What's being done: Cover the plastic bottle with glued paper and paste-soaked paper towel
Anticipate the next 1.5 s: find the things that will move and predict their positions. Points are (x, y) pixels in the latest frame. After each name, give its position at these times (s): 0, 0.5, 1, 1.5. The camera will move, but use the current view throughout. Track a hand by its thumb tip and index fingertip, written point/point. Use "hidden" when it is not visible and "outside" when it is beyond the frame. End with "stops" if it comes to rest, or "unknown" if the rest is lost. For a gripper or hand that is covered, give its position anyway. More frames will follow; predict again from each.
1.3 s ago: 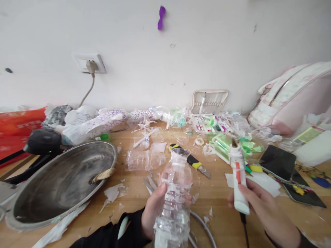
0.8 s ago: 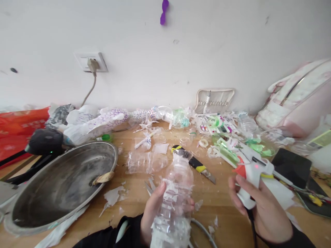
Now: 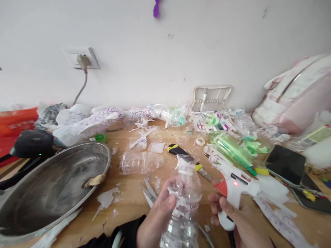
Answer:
clear plastic bottle with paper scraps: (183, 207) (189, 211) stops
left hand: (174, 193)/(182, 182) (185, 206)/(187, 184) stops
right hand: (218, 194)/(214, 192) (211, 201)/(211, 195) (213, 195)/(212, 192) (209, 199)/(210, 194)

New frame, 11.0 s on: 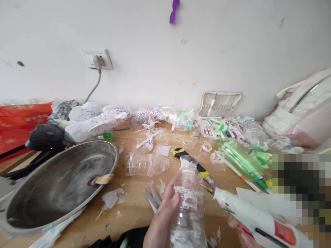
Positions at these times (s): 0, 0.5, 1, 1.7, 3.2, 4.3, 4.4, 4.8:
clear plastic bottle with paper scraps: (188, 208) (191, 208) (193, 210) (199, 217) (198, 219) stops
white hot glue gun with orange trigger: hidden hidden hidden (261, 201) (257, 206) (251, 215) stops
left hand: (177, 191)/(179, 174) (180, 203)/(180, 173) (182, 201)/(182, 177) (187, 208)/(191, 185) (189, 210)/(187, 183) (189, 215)/(188, 181) stops

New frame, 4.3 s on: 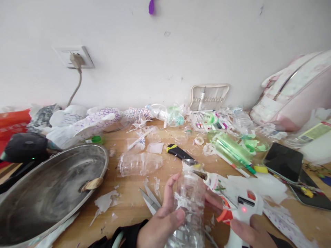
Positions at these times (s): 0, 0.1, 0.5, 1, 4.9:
left hand: (180, 208)/(180, 175) (179, 207)/(180, 175) (180, 208)/(180, 177) (182, 200)/(179, 175) unknown
right hand: (226, 217)/(207, 208) (225, 215)/(207, 208) (224, 218)/(210, 212) (220, 214)/(211, 215) unknown

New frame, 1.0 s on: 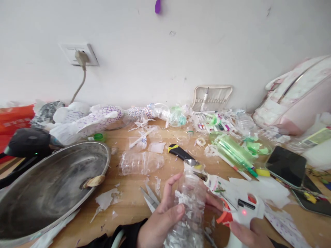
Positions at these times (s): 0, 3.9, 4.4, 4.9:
clear plastic bottle with paper scraps: (189, 212) hidden (180, 205) (185, 207)
white hot glue gun with orange trigger: (240, 201) hidden hidden (255, 198)

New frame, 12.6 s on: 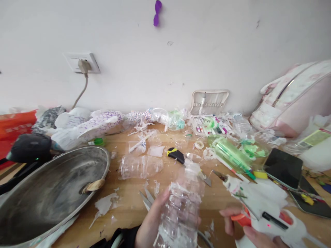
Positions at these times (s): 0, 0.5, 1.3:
clear plastic bottle with paper scraps: (181, 210) (195, 216) (198, 218)
white hot glue gun with orange trigger: (264, 212) (274, 201) (271, 201)
left hand: (171, 188)/(189, 190) (182, 211)/(186, 187) (187, 212)/(190, 207)
right hand: (241, 222)/(223, 218) (259, 211)/(239, 210) (252, 209)/(235, 209)

